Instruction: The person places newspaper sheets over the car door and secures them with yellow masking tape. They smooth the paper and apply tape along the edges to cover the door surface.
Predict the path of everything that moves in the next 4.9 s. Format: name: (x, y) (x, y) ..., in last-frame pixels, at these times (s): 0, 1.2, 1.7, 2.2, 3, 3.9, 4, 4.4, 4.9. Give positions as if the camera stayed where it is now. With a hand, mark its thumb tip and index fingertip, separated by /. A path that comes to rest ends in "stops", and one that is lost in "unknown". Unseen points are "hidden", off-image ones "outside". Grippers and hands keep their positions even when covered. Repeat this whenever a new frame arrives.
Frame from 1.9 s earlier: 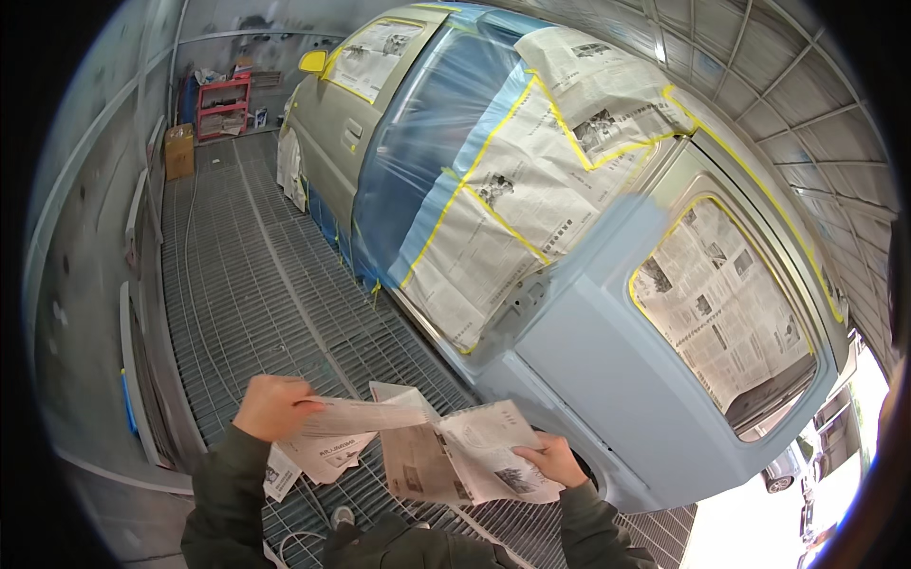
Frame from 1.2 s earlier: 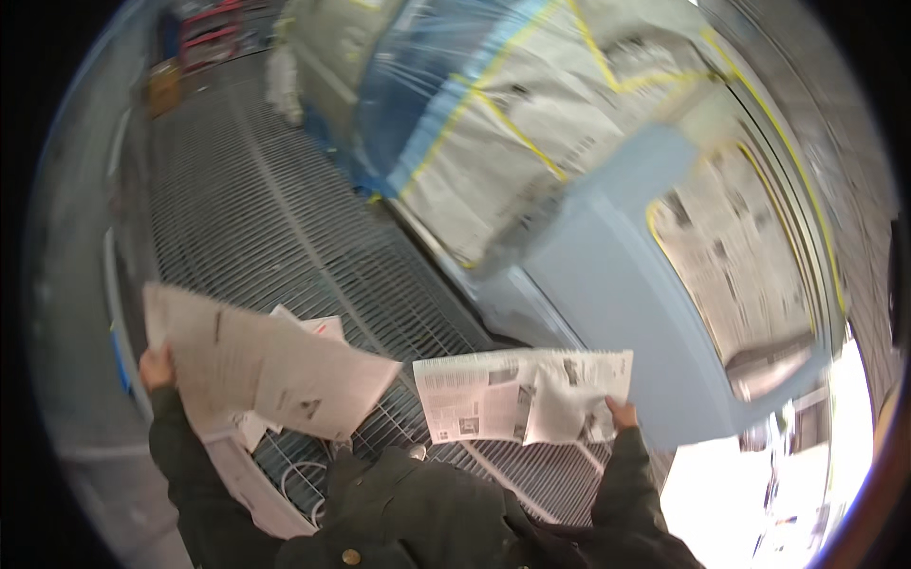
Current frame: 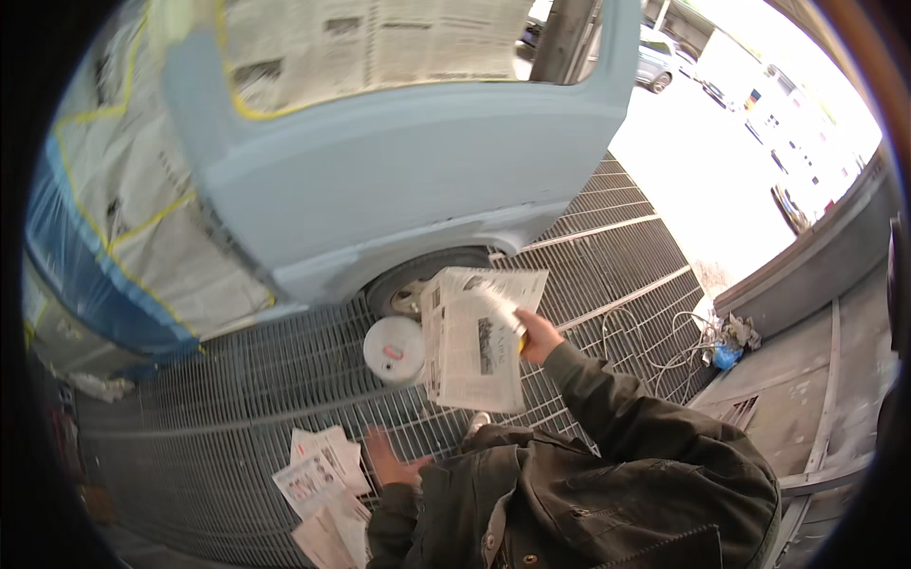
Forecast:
newspaper sheet with colour photos: (474, 339) (499, 242) (519, 212) (478, 161) (476, 152) (465, 146) (465, 145) (463, 145) (456, 150)
yellow masking tape roll: (522, 341) (552, 181) (586, 131) (595, 130) (595, 133) (487, 123) (493, 122) (495, 123) (474, 131)
left hand: (429, 459)/(378, 429) (471, 249)/(473, 240) (442, 278)/(435, 276) (365, 163)/(360, 158) (379, 147)/(369, 137) (420, 139)/(373, 136) (421, 139)/(372, 136) (421, 138)/(374, 136) (392, 142)/(358, 142)
right hand: (515, 309)/(502, 314) (524, 224)/(514, 188) (557, 154)/(560, 153) (563, 130)/(566, 132) (563, 130)/(565, 135) (497, 98)/(479, 97) (503, 97)/(485, 96) (502, 97)/(484, 97) (478, 117)/(465, 114)

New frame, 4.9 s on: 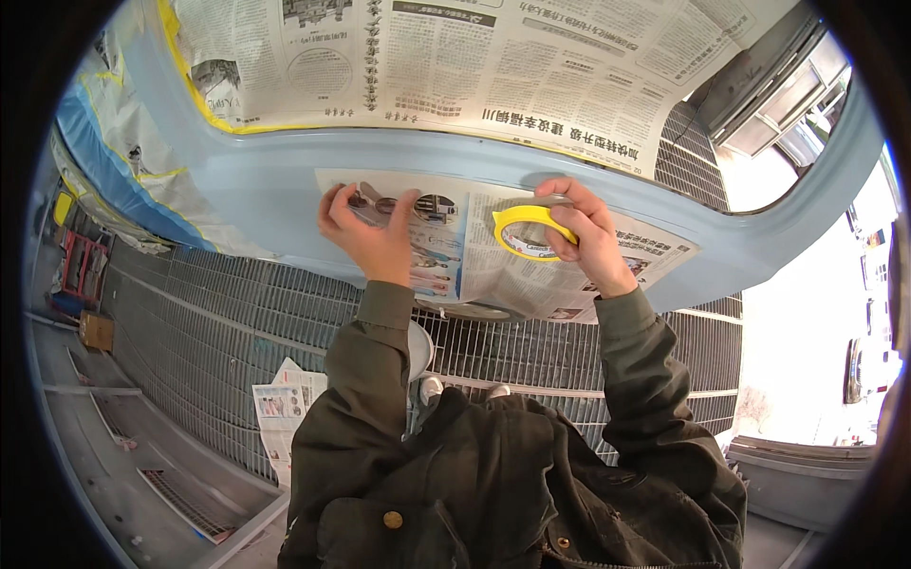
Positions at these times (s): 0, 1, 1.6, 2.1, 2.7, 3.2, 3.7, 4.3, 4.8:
newspaper sheet with colour photos: (491, 253) (475, 244) (453, 244) (471, 239) (485, 238) (498, 247) (508, 234) (532, 237) (530, 233)
yellow masking tape roll: (534, 233) (534, 216) (546, 203) (567, 221) (639, 234) (635, 244) (725, 283) (699, 250) (693, 248)
left hand: (413, 193)/(358, 186) (442, 186)/(439, 184) (326, 160)/(326, 162) (359, 181)/(335, 154) (434, 207)/(420, 169) (493, 229)/(508, 192) (570, 270)/(589, 228) (642, 294)/(668, 255) (641, 293)/(665, 253)
right hand: (553, 211)/(535, 196) (571, 204)/(557, 185) (592, 175)/(583, 175) (620, 197)/(603, 188) (668, 212)/(668, 214) (659, 247)/(659, 244) (701, 281)/(705, 277) (694, 245)/(696, 259) (689, 242)/(692, 252)

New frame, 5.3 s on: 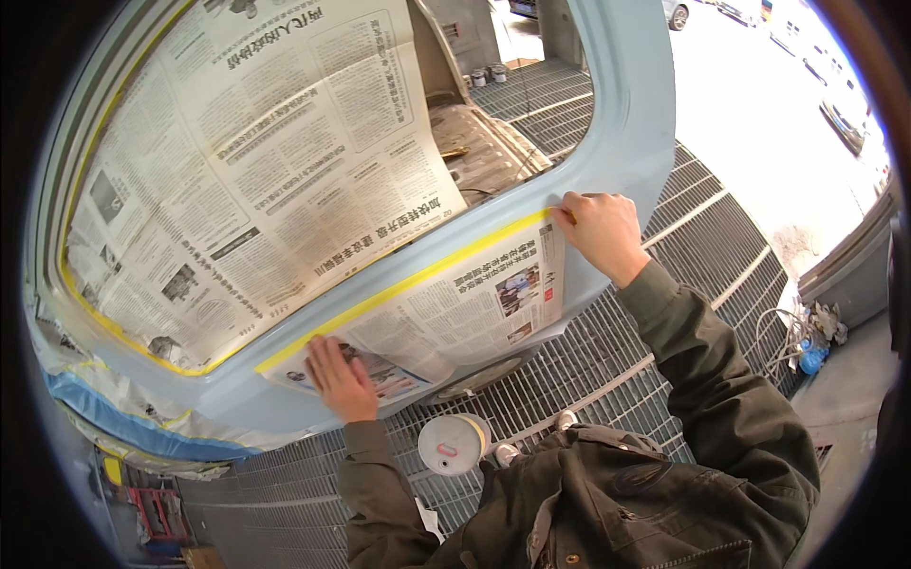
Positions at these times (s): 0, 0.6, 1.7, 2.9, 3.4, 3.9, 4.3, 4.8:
newspaper sheet with colour photos: (434, 313) (506, 364) (455, 349) (381, 213) (445, 95) (443, 96) (436, 87) (433, 100)
yellow masking tape roll: (609, 247) (662, 302) (607, 265) (620, 193) (616, 229) (622, 220) stops
left hand: (353, 357)/(330, 336) (430, 386)/(436, 373) (410, 334)/(440, 293) (256, 75)/(252, 66) outside outside stops
right hand: (557, 213)/(572, 216) (636, 349)/(644, 336) (564, 369)/(559, 300) (601, 224)/(600, 217) (600, 212)/(591, 236) (596, 207)/(583, 231) stops

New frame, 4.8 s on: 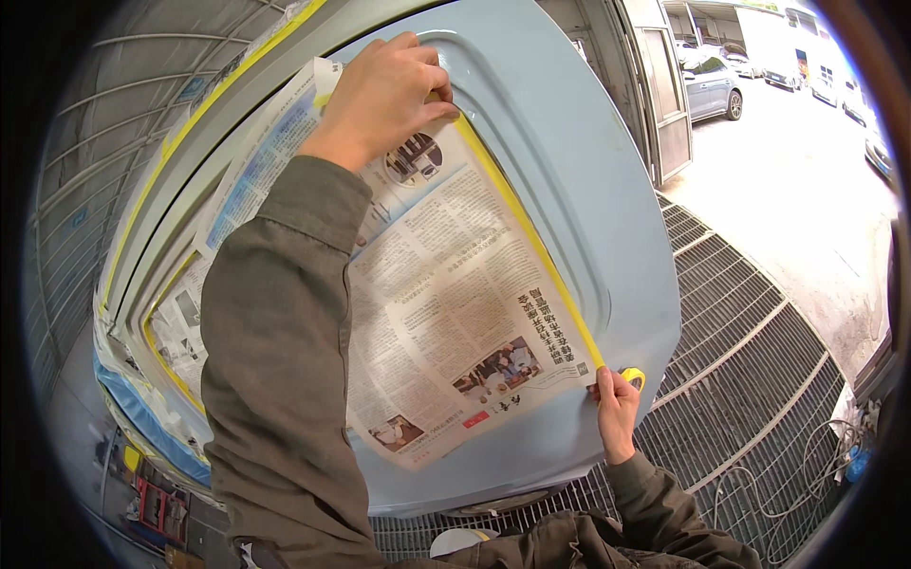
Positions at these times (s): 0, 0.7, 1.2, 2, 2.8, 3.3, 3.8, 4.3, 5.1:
newspaper sheet with colour photos: (434, 292) (432, 292) (421, 382) (537, 445) (604, 412) (578, 422) (544, 452) (490, 447) (480, 467)
yellow masking tape roll: (631, 380) (629, 377) (654, 380) (802, 340) (735, 386) (740, 424) (652, 329) (595, 298) (632, 359)
left hand: (449, 106)/(438, 96) (438, 122)/(420, 110) (305, 375)/(289, 353) (401, 494)/(400, 469) (598, 377)/(605, 366) (609, 354)/(618, 346) (566, 419)/(574, 395) (411, 459)/(411, 452) (402, 470)/(403, 464)
right hand: (603, 369)/(592, 390) (602, 371)/(592, 389) (626, 395)/(622, 396) (763, 347)/(759, 333) (662, 395)/(668, 369) (642, 440)/(651, 418) (609, 412)/(585, 389) (567, 391)/(541, 372) (580, 449)/(575, 434)

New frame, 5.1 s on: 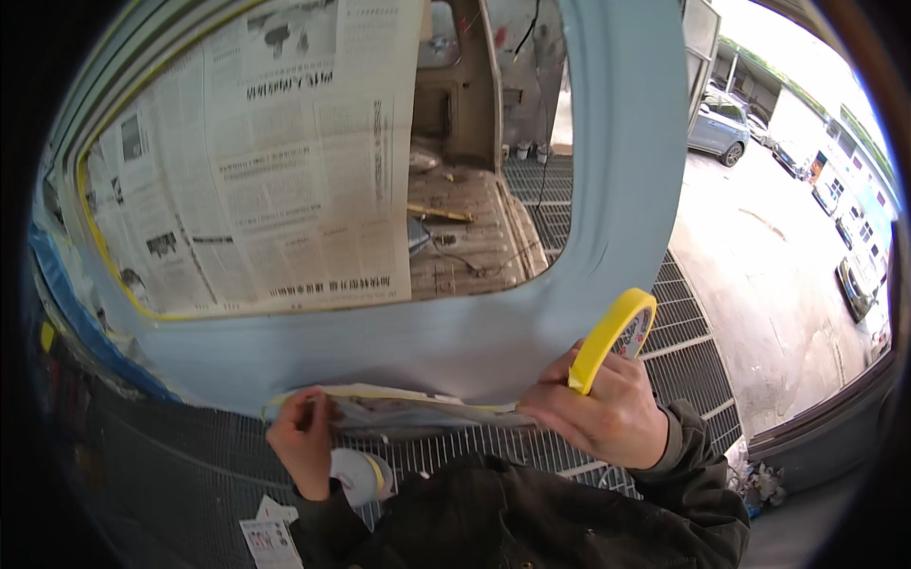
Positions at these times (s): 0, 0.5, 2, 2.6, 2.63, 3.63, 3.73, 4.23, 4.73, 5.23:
newspaper sheet with colour photos: (413, 410) (470, 428) (429, 164) (426, 172) (428, 170) (450, 187) (448, 184) (447, 186) (447, 189) (429, 177)
yellow masking tape roll: (613, 339) (608, 347) (586, 323) (576, 320) stops
left hand: (317, 392)/(319, 384) (358, 424)/(411, 453) (557, 57)/(549, 63) (555, 75)/(550, 81) (553, 74)/(549, 79) (550, 59)/(548, 64) (550, 62)/(551, 67) (552, 68)/(557, 76) (554, 41)/(564, 72) (520, 325)/(544, 298)
right hand: (534, 416)/(535, 399) (547, 431)/(546, 418) (530, 293)/(534, 294) (523, 296)/(527, 300) (524, 296)/(527, 299) (538, 277)/(535, 290) stops

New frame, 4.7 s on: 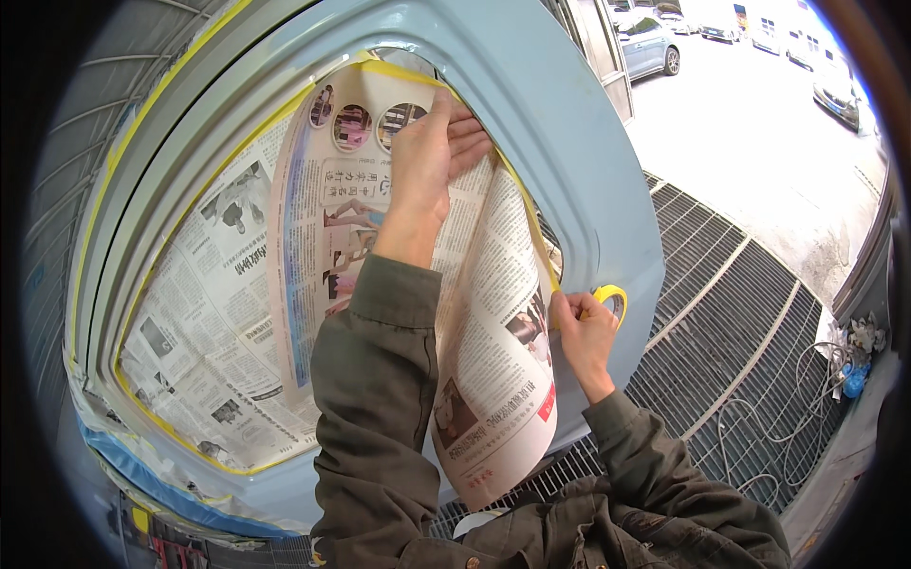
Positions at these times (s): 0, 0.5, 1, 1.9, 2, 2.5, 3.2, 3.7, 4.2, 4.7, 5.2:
newspaper sheet with colour photos: (438, 263) (422, 257) (412, 242) (415, 257) (416, 256) (417, 258) (417, 265) (418, 265) (416, 268) (416, 268) (424, 275)
yellow masking tape roll: (608, 304) (609, 304) (608, 305) (618, 322) (623, 325) (633, 323) (628, 323) (632, 326) (634, 326) (635, 251) (636, 252)
left hand: (447, 92)/(473, 110) (552, 347)/(561, 314) (538, 237)/(526, 236) (531, 226)/(528, 222) (536, 227)/(531, 221) (543, 228)/(541, 221) (558, 291)/(552, 283) (542, 290)/(539, 282) (547, 291)/(546, 281) (552, 282)/(553, 271) (556, 283)/(561, 271)
right hand: (559, 295)/(566, 309) (559, 296)/(562, 308) (557, 297)/(561, 306) (585, 316)/(584, 308) (593, 321)/(590, 312) (606, 322)/(600, 318) (603, 323)/(596, 320) (607, 327)/(599, 323) (609, 328)/(601, 325) (581, 270)/(583, 256) (588, 265)/(588, 254)

